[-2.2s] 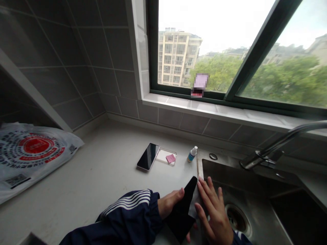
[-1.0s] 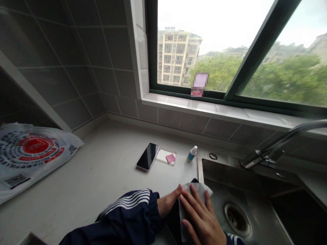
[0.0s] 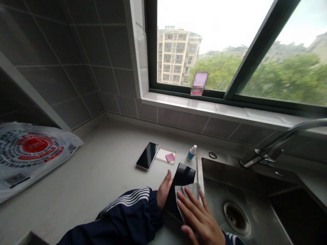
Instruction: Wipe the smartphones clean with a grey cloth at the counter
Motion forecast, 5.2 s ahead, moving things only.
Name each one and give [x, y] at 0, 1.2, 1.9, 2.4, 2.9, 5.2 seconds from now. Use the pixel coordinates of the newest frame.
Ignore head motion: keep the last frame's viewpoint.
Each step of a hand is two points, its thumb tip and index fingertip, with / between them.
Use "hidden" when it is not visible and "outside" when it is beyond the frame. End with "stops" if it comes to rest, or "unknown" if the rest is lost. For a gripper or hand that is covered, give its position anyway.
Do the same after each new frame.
large black smartphone: [180, 191] [183, 208] [184, 207] [184, 206] [184, 206] [184, 209]
grey cloth: [188, 202] [191, 197] [186, 208] [190, 201] [189, 201] [191, 196]
left hand: [173, 168]/[193, 178] [179, 182]/[193, 182] unknown
right hand: [181, 227]/[177, 202] [186, 213]/[186, 189] [179, 229]/[176, 200] [188, 215]/[184, 193] [189, 214]/[184, 194] [188, 209]/[187, 187]

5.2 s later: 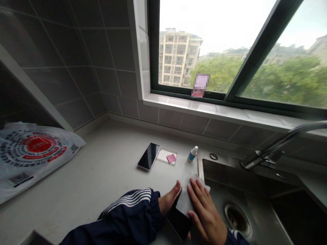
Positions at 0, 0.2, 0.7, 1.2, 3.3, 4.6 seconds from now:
large black smartphone: [185, 210] [184, 197] [181, 190] [185, 193] [187, 215] [186, 217]
grey cloth: [192, 197] [188, 205] [181, 210] [182, 208] [198, 202] [198, 202]
left hand: [180, 179]/[199, 185] [175, 173]/[196, 180] [170, 168]/[189, 175] [175, 175]/[195, 188] [184, 188]/[199, 205] [186, 190]/[206, 222]
right hand: [190, 210]/[188, 187] [187, 223]/[183, 197] [178, 244]/[173, 214] [177, 241]/[175, 203] [207, 195]/[203, 188] [205, 196]/[202, 185]

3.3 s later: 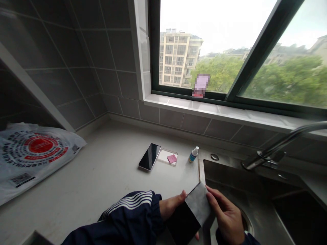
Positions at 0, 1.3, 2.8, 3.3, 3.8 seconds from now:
left hand: [185, 189]/[200, 206] [187, 191]/[207, 223] [186, 197]/[205, 225] [184, 193]/[203, 227] [185, 195]/[204, 224]

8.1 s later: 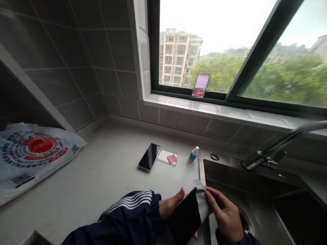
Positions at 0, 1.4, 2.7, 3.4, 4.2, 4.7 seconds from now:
large black smartphone: hidden [188, 217] [188, 213] [187, 213] [187, 209] [190, 207]
right hand: [207, 195]/[203, 189] [206, 196]/[204, 189] [206, 193]/[200, 191] [203, 196]/[199, 197] [211, 190]/[204, 190] unknown

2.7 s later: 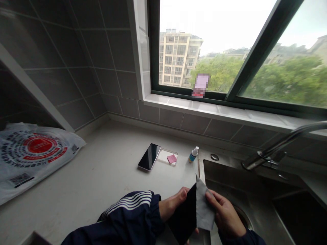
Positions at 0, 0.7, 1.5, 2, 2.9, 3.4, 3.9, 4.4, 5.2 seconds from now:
large black smartphone: [188, 213] [187, 213] [187, 209] [189, 208] [187, 203] [188, 206] stops
grey cloth: [204, 205] [203, 202] [207, 200] [207, 202] [207, 205] [205, 212] [206, 213] [207, 212] [209, 210]
left hand: [184, 189]/[199, 199] [187, 192]/[201, 196] [183, 194]/[198, 185] [184, 194]/[198, 187] [180, 185]/[198, 191] [181, 185]/[198, 186] [182, 185]/[202, 198] [180, 184]/[200, 193] [181, 182]/[198, 186]

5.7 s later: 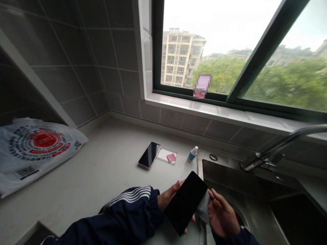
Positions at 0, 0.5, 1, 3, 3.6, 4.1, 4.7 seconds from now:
large black smartphone: [186, 202] [185, 200] [187, 203] [182, 207] stops
grey cloth: [204, 208] [202, 209] [205, 208] [195, 183] [193, 182] stops
left hand: [179, 179]/[197, 187] [181, 180]/[199, 187] [181, 181]/[200, 201] [180, 182]/[197, 193] [177, 181]/[196, 200] [178, 181]/[196, 209] [179, 180]/[196, 207]
right hand: [210, 193]/[207, 189] [206, 195]/[203, 189] [206, 192]/[200, 187] [192, 206]/[191, 186] [195, 203]/[192, 185] [198, 202]/[192, 186] [199, 200]/[192, 186]

